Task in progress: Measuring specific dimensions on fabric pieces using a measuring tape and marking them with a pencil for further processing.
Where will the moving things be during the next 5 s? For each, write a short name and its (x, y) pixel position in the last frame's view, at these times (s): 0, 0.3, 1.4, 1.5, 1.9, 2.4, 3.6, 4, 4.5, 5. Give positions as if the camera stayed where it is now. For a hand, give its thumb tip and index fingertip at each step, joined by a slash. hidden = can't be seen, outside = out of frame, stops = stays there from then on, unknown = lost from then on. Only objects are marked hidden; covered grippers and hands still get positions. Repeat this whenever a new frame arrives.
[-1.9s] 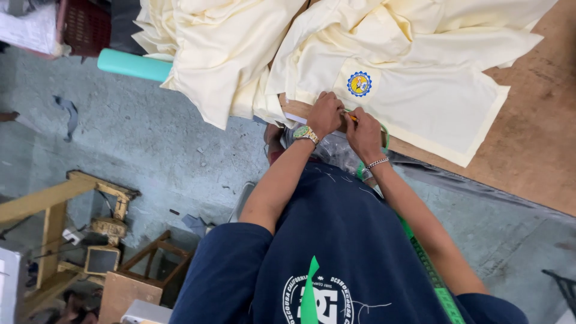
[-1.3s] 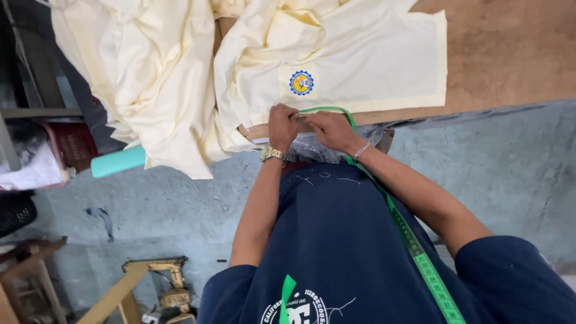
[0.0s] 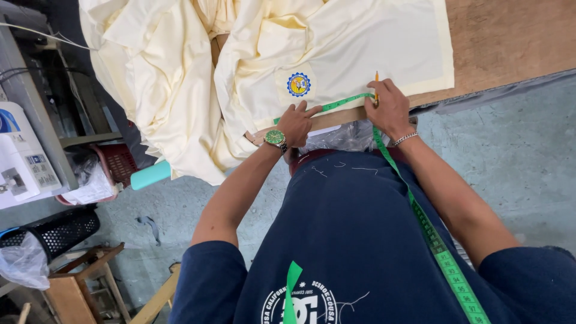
green measuring tape: (358, 97) (331, 108) (331, 107) (330, 108) (338, 104) (341, 103) (335, 106) (352, 107) (372, 96) (375, 96)
orange pencil: (376, 86) (339, 96) (341, 105) (340, 105) (332, 115) (335, 116) (336, 107) (363, 94) (402, 79) (404, 78)
left hand: (306, 136)/(302, 129) (305, 134)/(306, 126) (330, 109)/(328, 108) (330, 109)/(328, 110) (330, 106)/(329, 107) (326, 107)/(329, 111) (331, 109)/(327, 111) (329, 111)/(325, 112) (330, 118)/(325, 115) (341, 128)/(327, 125)
right hand: (368, 97)/(368, 87) (339, 114)/(337, 107) (334, 107)/(329, 101) (333, 103)/(327, 100) (328, 115)/(326, 112) (332, 118)/(327, 112) (330, 108)/(335, 108) (355, 106)/(357, 101) (392, 97)/(395, 95) (394, 96)/(397, 93)

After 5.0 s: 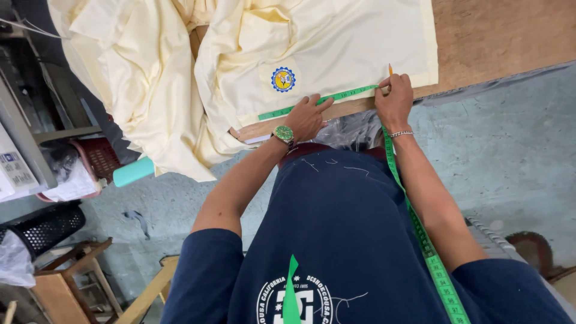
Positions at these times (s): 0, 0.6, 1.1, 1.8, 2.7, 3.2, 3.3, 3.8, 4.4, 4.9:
green measuring tape: (362, 90) (349, 93) (349, 94) (355, 95) (355, 94) (357, 94) (356, 95) (347, 95) (351, 95) (361, 92)
orange pencil: (391, 72) (358, 85) (362, 86) (374, 81) (376, 81) (378, 80) (377, 80) (364, 81) (363, 87) (372, 106)
left hand: (328, 123)/(314, 119) (327, 121)/(322, 111) (331, 115)/(329, 107) (335, 116)/(342, 100) (335, 116)/(342, 101) (335, 113)/(341, 102) (334, 113)/(341, 102) (334, 117)/(341, 101) (346, 100)/(343, 100) (345, 96)/(343, 98)
right hand: (380, 90)/(383, 88) (351, 107)/(350, 96) (354, 105)/(355, 96) (363, 100)/(364, 91) (366, 102)/(367, 91) (367, 103)/(369, 90) (367, 102)/(369, 91) (360, 101)/(357, 92) (352, 99)/(353, 92) (366, 102)/(360, 97)

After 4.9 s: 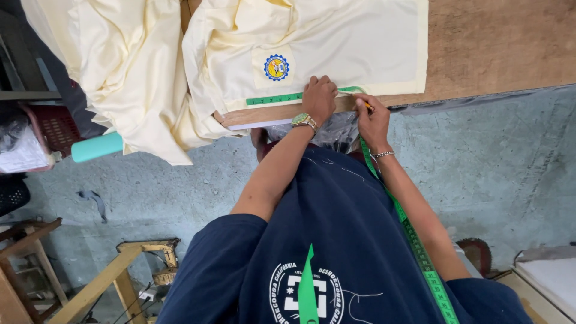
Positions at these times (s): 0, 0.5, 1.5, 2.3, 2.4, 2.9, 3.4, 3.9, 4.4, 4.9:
green measuring tape: (353, 89) (357, 90) (348, 89) (362, 95) (368, 98) (381, 91) (386, 90) (385, 90) (386, 82) (391, 78)
orange pencil: (365, 103) (352, 101) (350, 92) (390, 106) (396, 104) (423, 71) (424, 71) (425, 70) hidden hidden
left hand: (337, 92)/(334, 93) (336, 91)/(332, 92) (336, 90)/(332, 91) (337, 99)/(333, 95) (336, 105)/(332, 96) (340, 123)/(338, 108) (351, 124)/(343, 108) (357, 128)/(353, 105) (362, 122)/(362, 102) (364, 116)/(365, 94)
right hand: (360, 99)/(355, 93) (347, 98)/(344, 91) (345, 89)/(350, 93) (367, 119)/(377, 118) (380, 117)/(385, 114) (408, 93)/(409, 84) (409, 90)/(415, 68) (409, 86)/(414, 64) unknown

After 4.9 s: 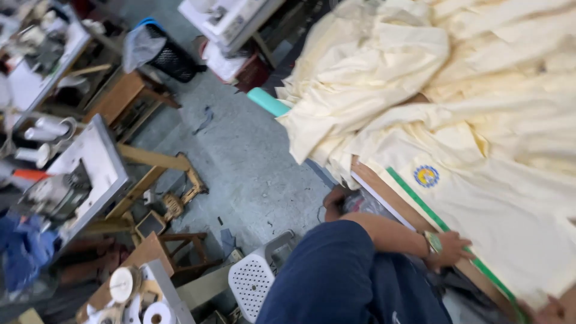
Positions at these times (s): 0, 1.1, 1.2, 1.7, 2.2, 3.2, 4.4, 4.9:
green measuring tape: (491, 277) (485, 279) (486, 278) (483, 278) (476, 274) (492, 296) (494, 292) (505, 287)
orange pencil: hidden (533, 290) (534, 288) (533, 288) (502, 278) hidden (485, 290) (484, 282)
cream shirt with round logo: (472, 180) (472, 180) (472, 180) (472, 180) (472, 180) (472, 180) (472, 180) (464, 192)
left hand: (438, 275)/(456, 262) (429, 269)/(430, 253) (427, 267)/(429, 253) (429, 263)/(435, 258) (440, 265)/(442, 264) (460, 268)/(462, 269) (465, 266)/(461, 265) (459, 258)/(473, 261)
right hand: outside/(516, 299) (505, 290)/(523, 280) (507, 288)/(524, 278) (505, 289)/(522, 279) (477, 283)/(486, 277) outside (484, 285)/(486, 278) (484, 277)/(485, 279)

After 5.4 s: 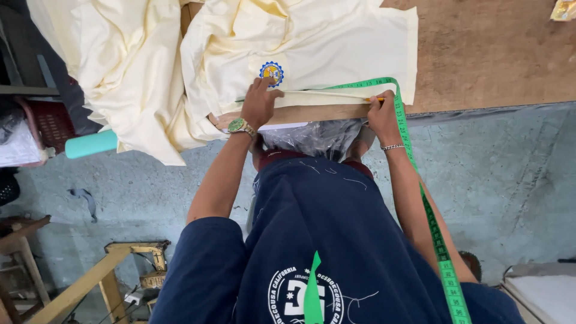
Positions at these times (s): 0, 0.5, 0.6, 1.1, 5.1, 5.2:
green measuring tape: (389, 81) (373, 82) (374, 82) (374, 81) hidden hidden
left hand: (274, 94)/(282, 96) (250, 106)/(262, 100) (242, 106)/(252, 101) (225, 111)/(237, 103) outside outside

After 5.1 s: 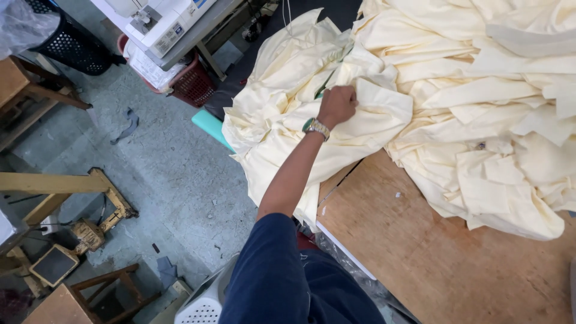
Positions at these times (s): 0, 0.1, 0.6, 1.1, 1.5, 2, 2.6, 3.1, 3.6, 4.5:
cream shirt with round logo: (337, 131) (338, 133) (325, 163) (361, 197) (384, 237) (434, 273) (453, 279) (470, 252) outside (546, 217)
left hand: (354, 103)/(352, 103) (358, 112)/(354, 110) (360, 198)/(357, 196) (444, 167)/(437, 172) (466, 307)/(453, 301) outside (485, 274)/(491, 269) outside/(575, 108) outside (486, 109)/(466, 100)

